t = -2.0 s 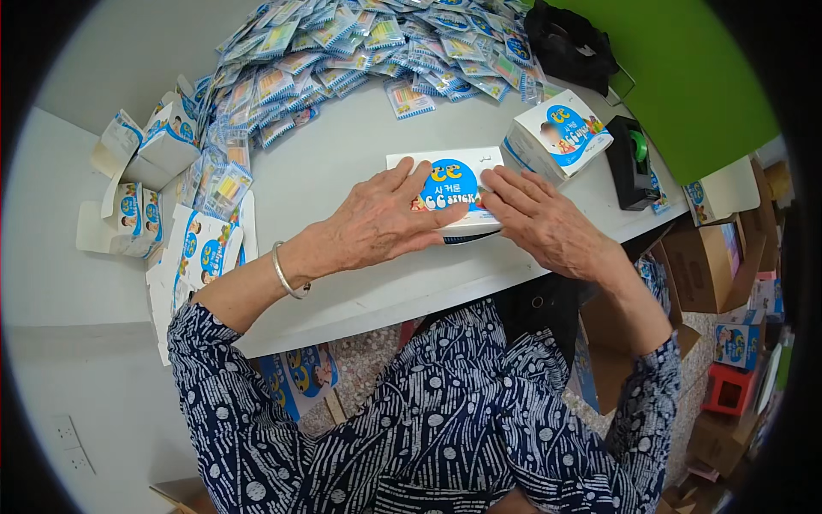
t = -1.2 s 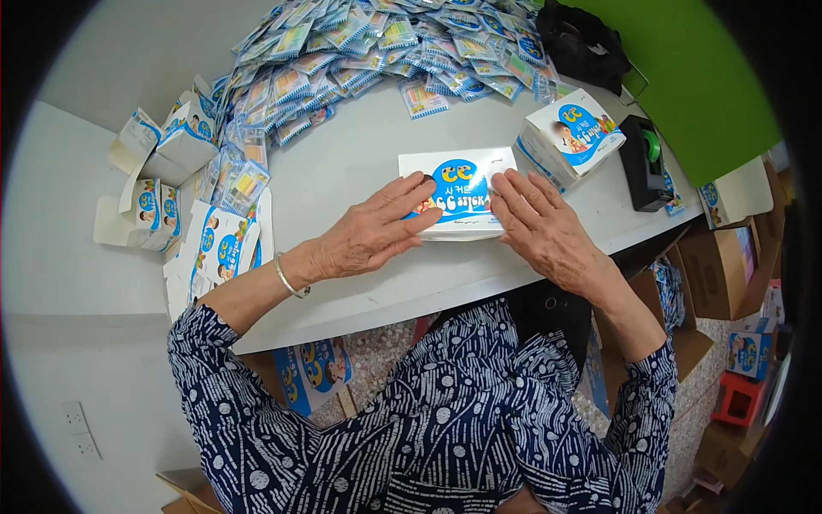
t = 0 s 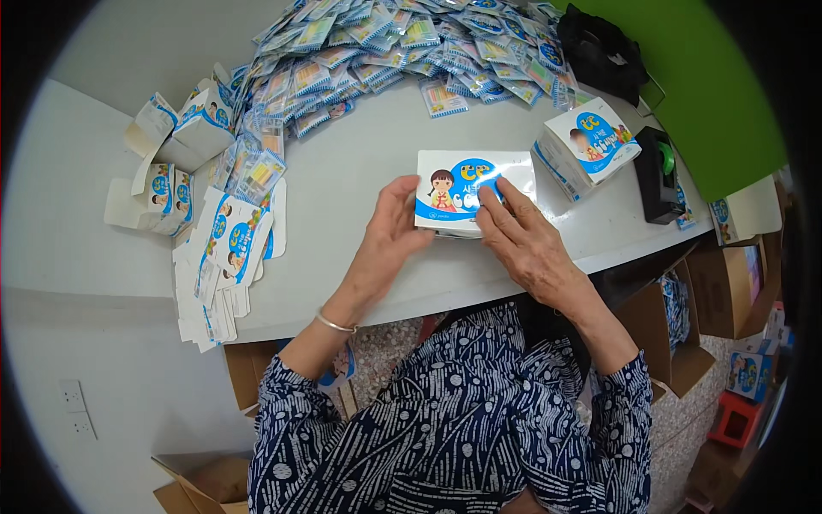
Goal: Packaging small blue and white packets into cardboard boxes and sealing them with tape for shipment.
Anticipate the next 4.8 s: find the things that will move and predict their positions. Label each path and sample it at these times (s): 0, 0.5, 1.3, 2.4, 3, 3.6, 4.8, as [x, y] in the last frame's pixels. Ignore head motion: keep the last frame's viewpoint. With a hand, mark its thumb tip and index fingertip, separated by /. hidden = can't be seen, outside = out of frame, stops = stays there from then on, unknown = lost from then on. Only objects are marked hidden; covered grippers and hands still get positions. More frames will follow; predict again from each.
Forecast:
left hand: [425, 235]/[412, 181] [428, 239]/[430, 203] [414, 241]/[418, 230] [431, 235]/[439, 209] [408, 238]/[421, 214] [427, 253]/[439, 230] [446, 237]/[425, 205]

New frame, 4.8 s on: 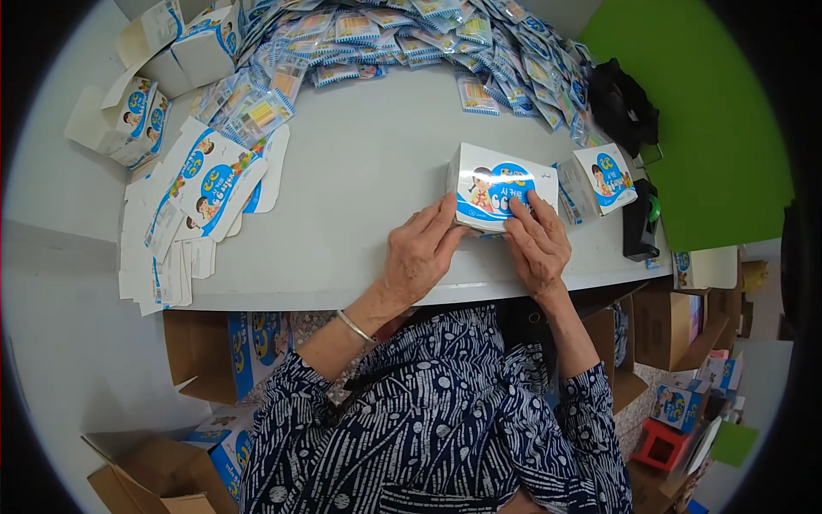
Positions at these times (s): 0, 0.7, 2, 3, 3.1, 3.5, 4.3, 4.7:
left hand: [461, 231]/[452, 193] [452, 234]/[447, 199] [460, 235]/[459, 202] [465, 238]/[474, 214] [465, 239]/[471, 212] [445, 236]/[463, 222] [454, 231]/[463, 220] [486, 241]/[506, 218]

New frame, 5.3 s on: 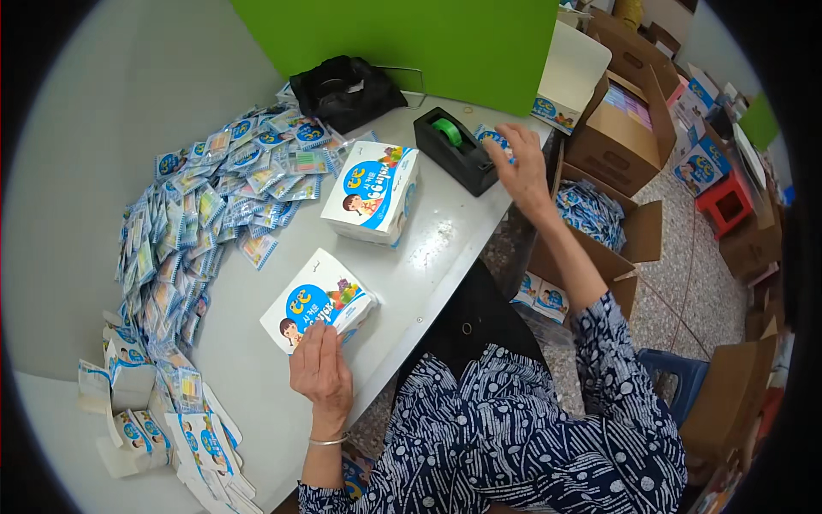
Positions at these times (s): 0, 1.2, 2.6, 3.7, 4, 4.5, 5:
white and blue printed box: [317, 306] [314, 305] [316, 306] [355, 333] [547, 249] [533, 309] [540, 313]
left hand: [333, 340]/[329, 329] [331, 338]/[326, 328] [343, 350]/[332, 328] [370, 397]/[318, 338] [501, 325]/[492, 258] [444, 357]/[445, 331] [388, 307]/[366, 273]
right hand: [480, 151]/[489, 135] [478, 154]/[485, 159] [349, 335]/[359, 350] [414, 362]/[395, 303] [572, 272]/[569, 224] [529, 303]/[533, 288] [505, 297]/[510, 284]

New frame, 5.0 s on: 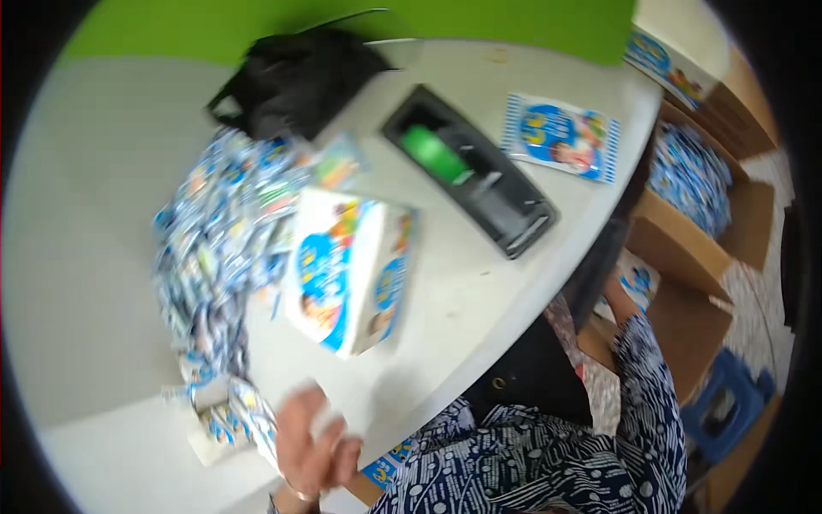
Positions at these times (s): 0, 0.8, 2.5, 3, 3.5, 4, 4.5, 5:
white and blue printed box: [623, 290] hidden [602, 301] hidden hidden hidden hidden hidden
white and blue printed box: [349, 271] [438, 446] [622, 271] hidden hidden hidden hidden hidden
empty open-lid printed box: [219, 436] [219, 436] [219, 436] [219, 436] [219, 436] [219, 441] [210, 423] [280, 414]
empty open-lid printed box: [239, 422] [239, 422] [239, 422] [239, 422] [239, 422] [239, 422] [227, 404] [218, 444]
left hand: [363, 431]/[331, 406] [419, 482]/[418, 429] [422, 415]/[411, 385] [467, 404]/[463, 372] [451, 400]/[440, 366] [219, 424]/[207, 437] [242, 422]/[241, 424] [322, 412]/[297, 408]
right hand: [586, 265]/[593, 245] [519, 359]/[520, 305] [617, 260]/[632, 263] [624, 239]/[604, 234] [383, 313]/[381, 282] [618, 275]/[609, 242] [414, 401]/[403, 371] [391, 383]/[325, 325]

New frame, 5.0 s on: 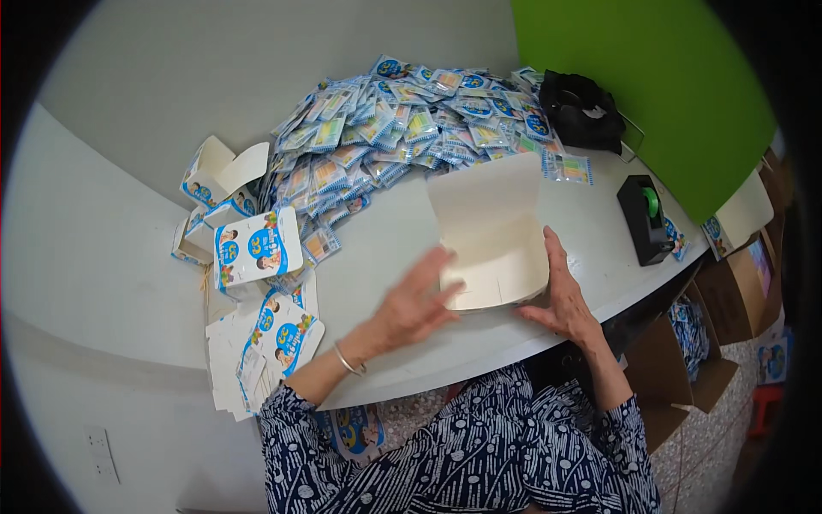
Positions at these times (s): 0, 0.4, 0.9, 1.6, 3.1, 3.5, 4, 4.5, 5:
empty open-lid printed box: [493, 257] [511, 240] [622, 190] stops
empty open-lid printed box: [258, 253] [237, 262] [398, 214] [497, 234] [541, 229] [539, 222] stops
flat printed box blank: [283, 334] [283, 334] [283, 334] [399, 307] [280, 331] stops
small stack of blue and white packets: hidden hidden hidden hidden hidden [397, 259] [397, 259] [397, 259] [467, 263]
blue and white cartoon packet: hidden hidden hidden [378, 244] [403, 252] [473, 290] stops
blue and white cartoon packet: hidden hidden hidden [334, 254] [366, 260] [429, 301] stops
left hand: [443, 304]/[450, 278] [275, 266]/[259, 244] [342, 216]/[363, 191] [437, 331]/[416, 270] [382, 258]/[355, 239] [289, 253]/[254, 240] [274, 240]/[269, 219] [399, 287]/[398, 250] [425, 247]/[415, 232]
right hand: [520, 316]/[543, 234] [533, 292]/[557, 236] [517, 317]/[556, 246] [503, 292]/[533, 213] [546, 275]/[569, 236] [561, 272]/[574, 256] [560, 269]/[572, 245] [493, 317]/[504, 290] [473, 311]/[478, 283]

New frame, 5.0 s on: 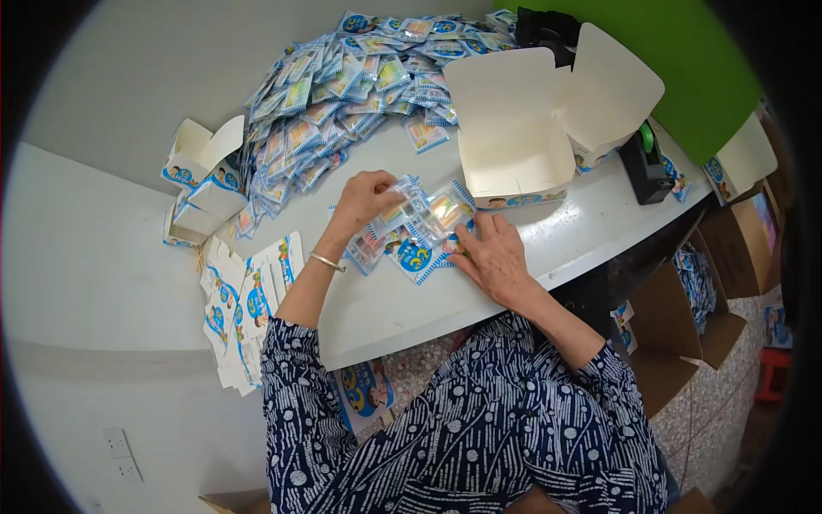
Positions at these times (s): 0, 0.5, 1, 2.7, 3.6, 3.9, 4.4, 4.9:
small stack of blue and white packets: [448, 211] [440, 221] [484, 262] [466, 290] [470, 276] [471, 269] [461, 275] [458, 277]
clear packet with green and yellow sticks: [403, 202] [435, 202] [432, 206] [469, 246] hidden hidden hidden hidden
left hand: [403, 198]/[392, 185] [440, 209]/[428, 197] [468, 265]/[462, 246] [466, 251]/[461, 226] [469, 299]/[465, 252] [450, 296]/[453, 253] [446, 300]/[449, 286] [432, 337]/[452, 318]
right hand: [458, 259]/[460, 230] [455, 262]/[459, 233] [478, 278]/[486, 238] [487, 305]/[482, 287] [479, 295]/[485, 249] [479, 287]/[486, 247] [475, 259]/[485, 259] [478, 259]/[491, 258]

